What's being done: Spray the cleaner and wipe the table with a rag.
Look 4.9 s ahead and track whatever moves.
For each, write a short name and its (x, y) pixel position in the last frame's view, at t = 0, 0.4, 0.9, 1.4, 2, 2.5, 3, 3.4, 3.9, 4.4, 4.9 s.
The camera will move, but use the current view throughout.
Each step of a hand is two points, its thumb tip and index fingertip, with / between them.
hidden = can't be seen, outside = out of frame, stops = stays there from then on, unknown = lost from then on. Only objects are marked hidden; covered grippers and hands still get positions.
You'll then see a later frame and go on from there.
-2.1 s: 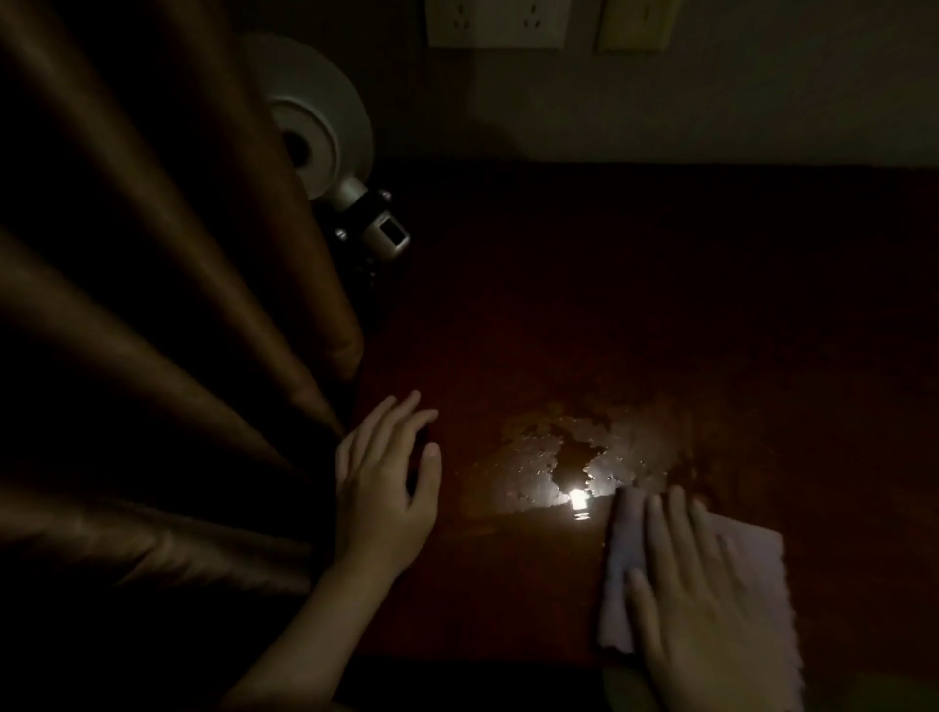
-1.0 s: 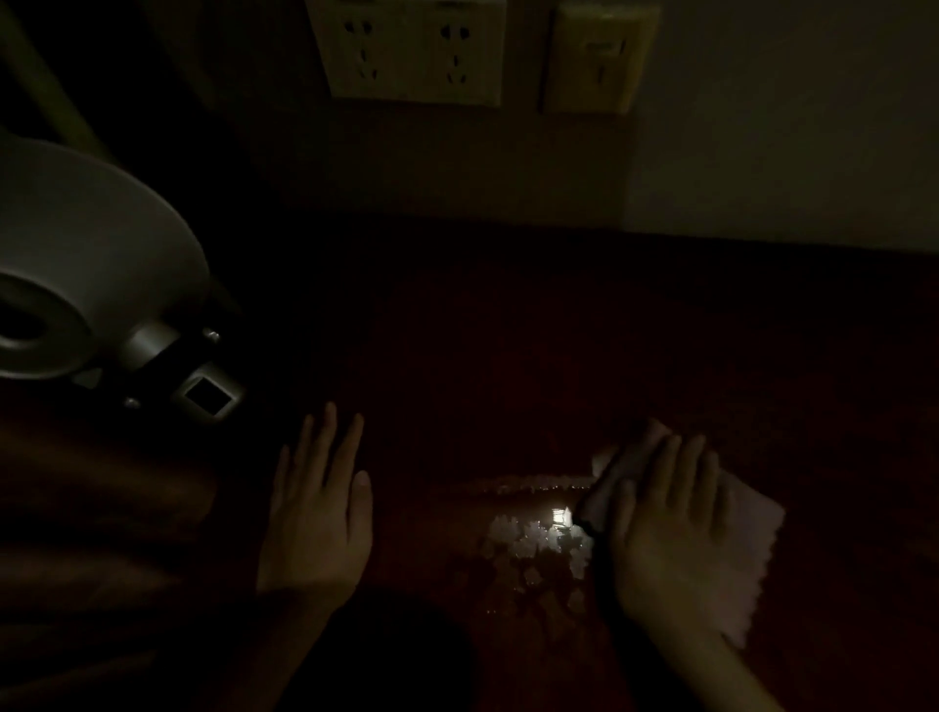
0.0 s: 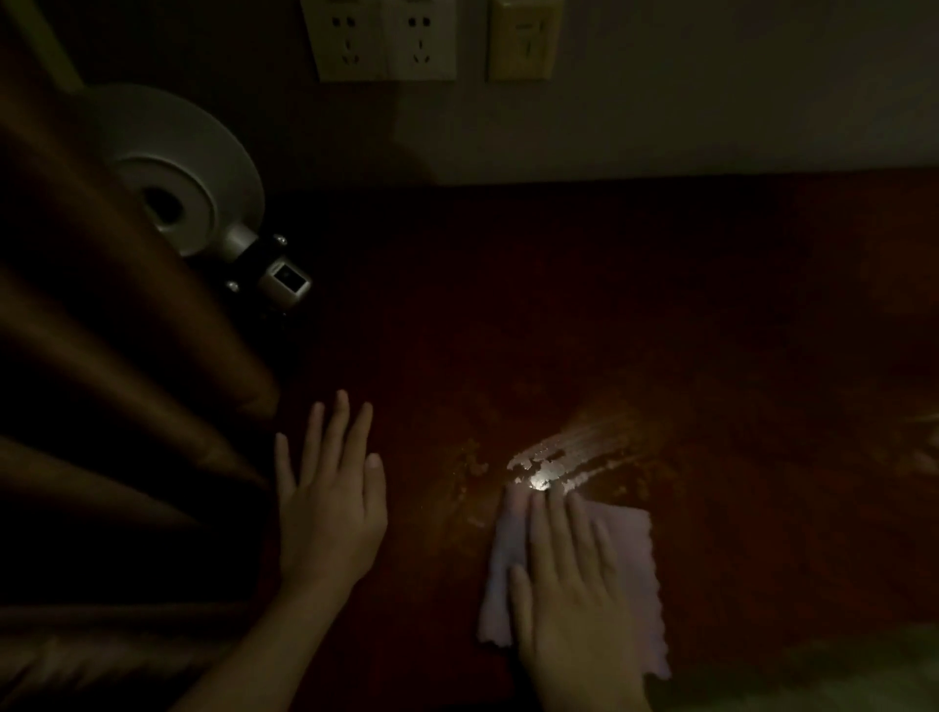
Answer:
pale purple cloth: (575, 580) (584, 570) (736, 540) (711, 348) (708, 321) (745, 461) (815, 582) outside (824, 322) (892, 345) outside
left hand: (377, 450)/(363, 406) (384, 459)/(369, 410) (528, 451)/(502, 400) (577, 353)/(538, 320) (581, 328)/(538, 298) (609, 402)/(572, 362) (654, 470)/(615, 417) (715, 435)/(667, 384) (744, 323)/(698, 291) (733, 320)/(689, 289) (814, 408)/(764, 365)
right hand: (526, 546)/(544, 498) (529, 536)/(563, 487) (685, 502)/(705, 453) (681, 330)/(669, 304) (670, 314)/(670, 273) (698, 441)/(701, 404) (757, 551)/(761, 504) (925, 477)/(920, 427) (777, 320)/(770, 275) (852, 326)/(845, 292) outside

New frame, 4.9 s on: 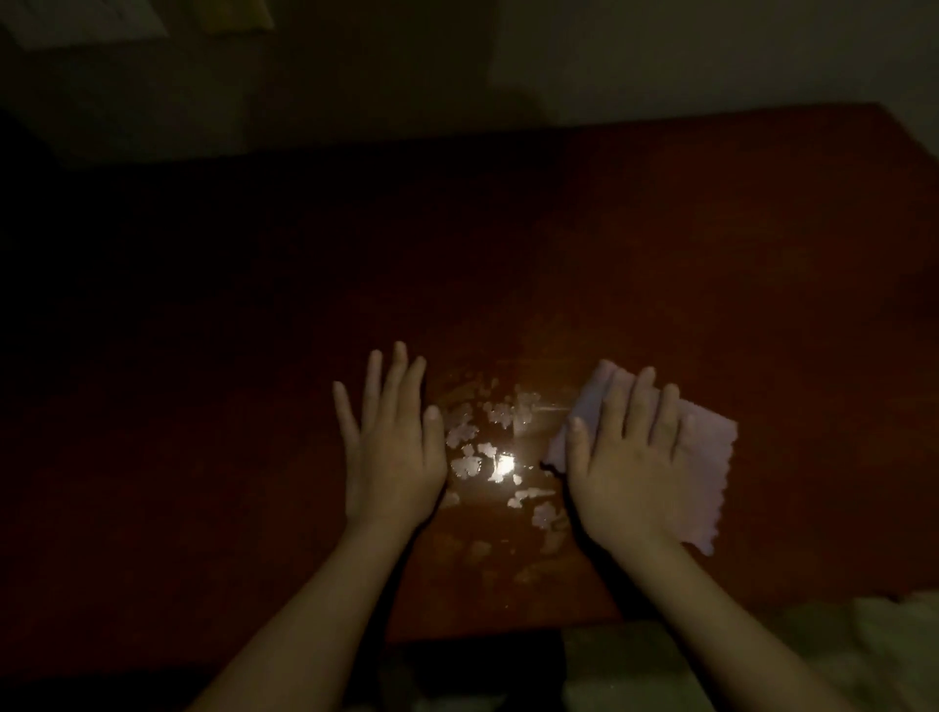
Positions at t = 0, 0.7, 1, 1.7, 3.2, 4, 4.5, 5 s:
pale purple cloth: (646, 455) (738, 543) (772, 458) (880, 300) outside outside outside outside
left hand: (435, 402)/(416, 351) (495, 455)/(466, 397) (576, 395)/(545, 339) (600, 285)/(561, 255) (729, 429)/(685, 372) (793, 253)/(753, 220) (815, 276)/(781, 242) (839, 365)/(799, 322)
right hand: (581, 416)/(623, 373) (679, 502)/(699, 447) (718, 439)/(718, 374) (832, 279)/(825, 242) outside/(920, 406) outside/(926, 205) outside outside

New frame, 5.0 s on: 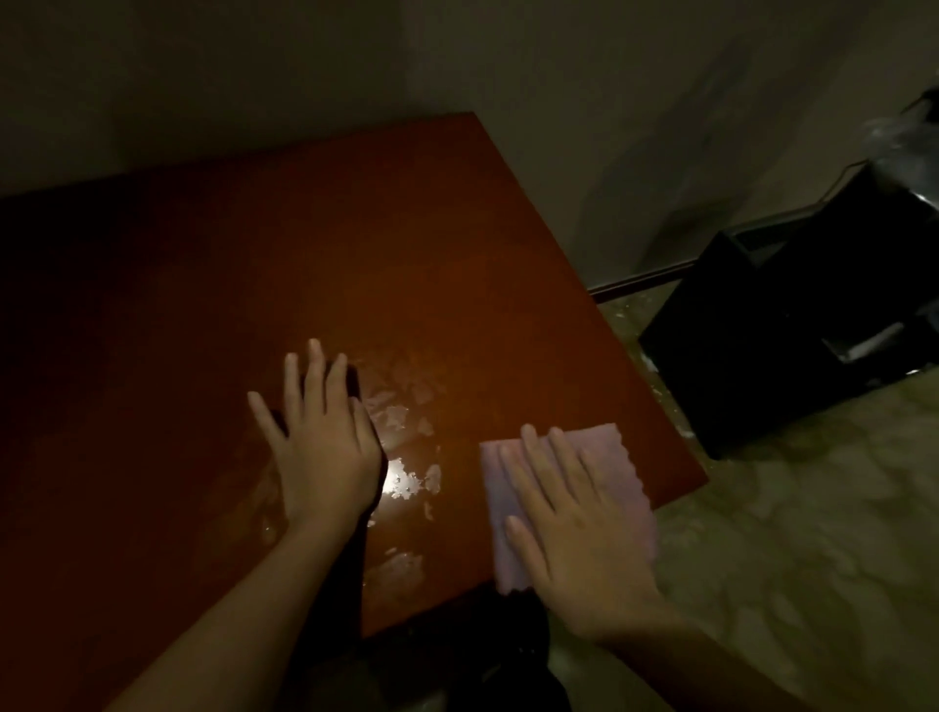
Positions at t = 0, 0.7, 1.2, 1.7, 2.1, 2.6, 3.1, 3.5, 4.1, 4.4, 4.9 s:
pale purple cloth: (566, 506) (560, 296) (530, 526) (536, 497) (537, 493) (519, 509) (517, 426) (679, 458) outside outside outside
left hand: (356, 396)/(334, 355) (368, 380)/(343, 342) (363, 400)/(339, 370) (331, 571)/(321, 535) (349, 506)/(302, 445) (324, 476)/(296, 419) (279, 412)/(276, 345) (469, 414)/(470, 329) outside outside outside
right hand: (513, 503)/(514, 441) (539, 287)/(548, 257) (474, 515)/(498, 465) (483, 573)/(518, 509) (489, 519)/(529, 424) (496, 512)/(499, 449) (518, 414)/(530, 388) (710, 456)/(737, 418) outside outside outside

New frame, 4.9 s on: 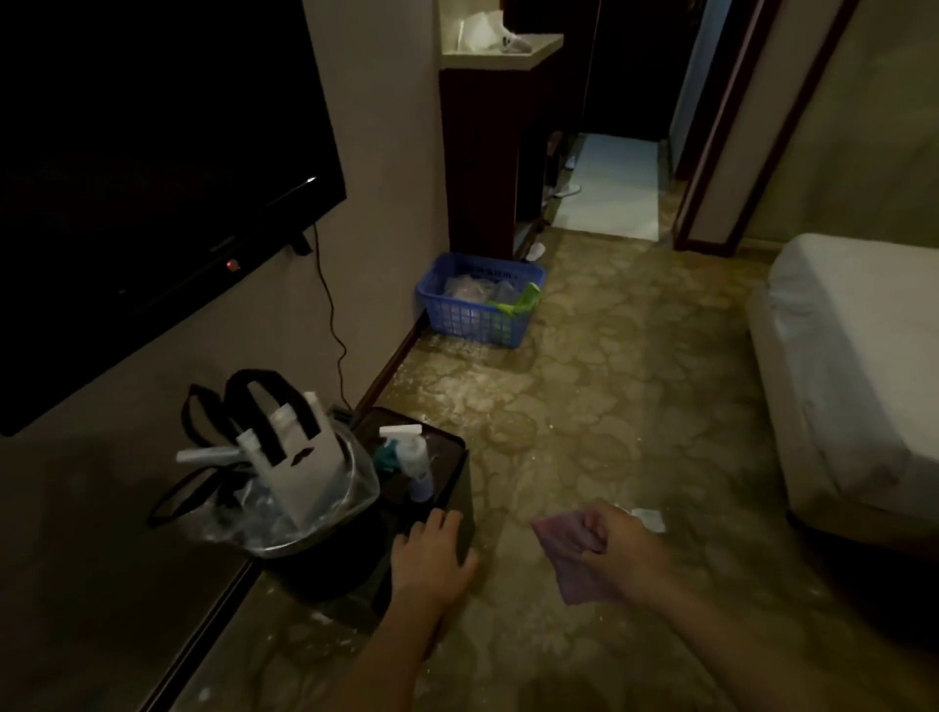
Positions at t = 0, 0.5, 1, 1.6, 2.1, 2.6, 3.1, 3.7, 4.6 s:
pale purple cloth: (575, 553) (561, 399) (499, 356) (447, 427) (429, 436) (429, 436) (429, 436) (429, 436) hidden
teal cloth: (386, 458) (386, 458) (386, 458) (386, 458) (396, 448) (397, 449) (387, 407) (395, 395) (368, 700)
left hand: (478, 545)/(461, 512) (502, 425)/(475, 410) (477, 410)/(453, 417) (475, 435)/(464, 462) (458, 446)/(457, 471) (455, 438)/(453, 466) (457, 420)/(451, 443) (472, 412)/(462, 439) outside
right hand: (575, 550)/(589, 533) (562, 386)/(562, 387) (489, 349)/(496, 347) (447, 409)/(439, 414) (403, 424)/(384, 432) (409, 429)/(398, 435) (403, 389)/(396, 387) (420, 366)/(412, 362) (409, 649)/(394, 655)

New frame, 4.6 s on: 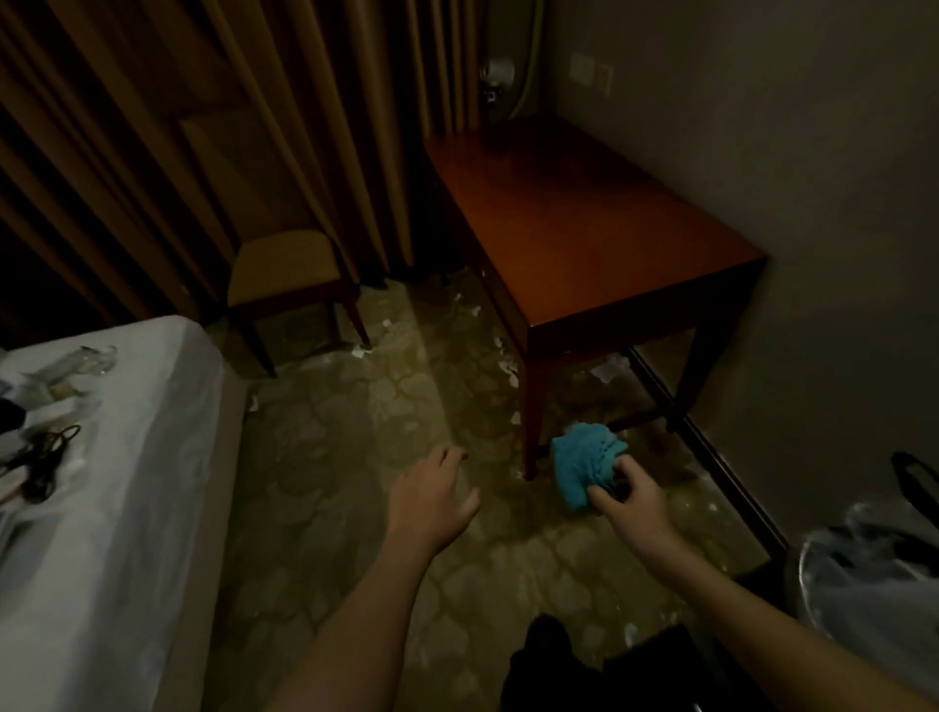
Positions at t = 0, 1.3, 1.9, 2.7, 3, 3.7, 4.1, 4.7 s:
teal cloth: (587, 461) (566, 257) (566, 274) (607, 264) (654, 257) (594, 263) (588, 270) (576, 273)
left hand: (482, 480)/(467, 444) (531, 246)/(535, 237) (577, 229)/(583, 224) (592, 235)/(601, 229) (596, 232)/(607, 224) (594, 220)/(607, 225) (549, 238)/(561, 236) (539, 239)/(552, 234)
right hand: (588, 485)/(594, 474) (562, 250)/(574, 235) (570, 256)/(581, 255) (599, 251)/(616, 247) (650, 246)/(667, 240) (586, 251)/(603, 247) (580, 256)/(599, 256) (568, 260)/(586, 260)

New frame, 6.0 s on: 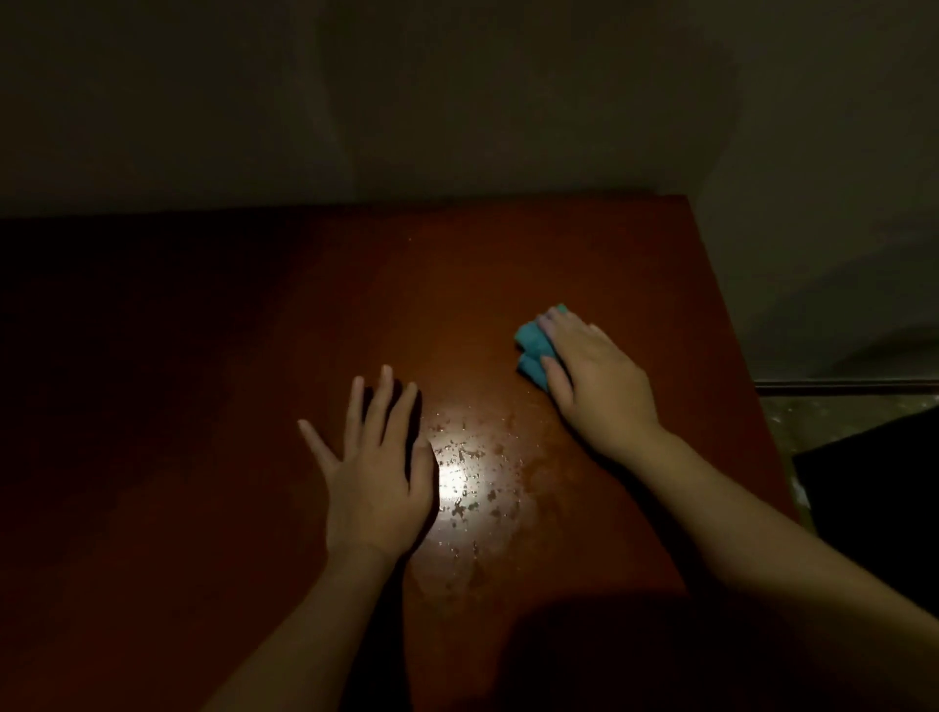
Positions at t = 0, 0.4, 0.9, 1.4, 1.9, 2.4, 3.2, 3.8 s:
teal cloth: (547, 348) (558, 454) (597, 613) outside outside (507, 610) (431, 431) (433, 527)
left hand: (426, 430)/(410, 380) (433, 417)/(425, 371) (442, 535)/(441, 474) outside/(396, 631) outside/(369, 634) (306, 529)/(307, 460) (312, 384)/(322, 342) (284, 514)/(291, 449)
right hand: (546, 358)/(544, 316) (566, 472)/(543, 417) (593, 641)/(571, 560) outside outside (500, 639)/(493, 556) (430, 451)/(420, 393) (421, 545)/(424, 476)

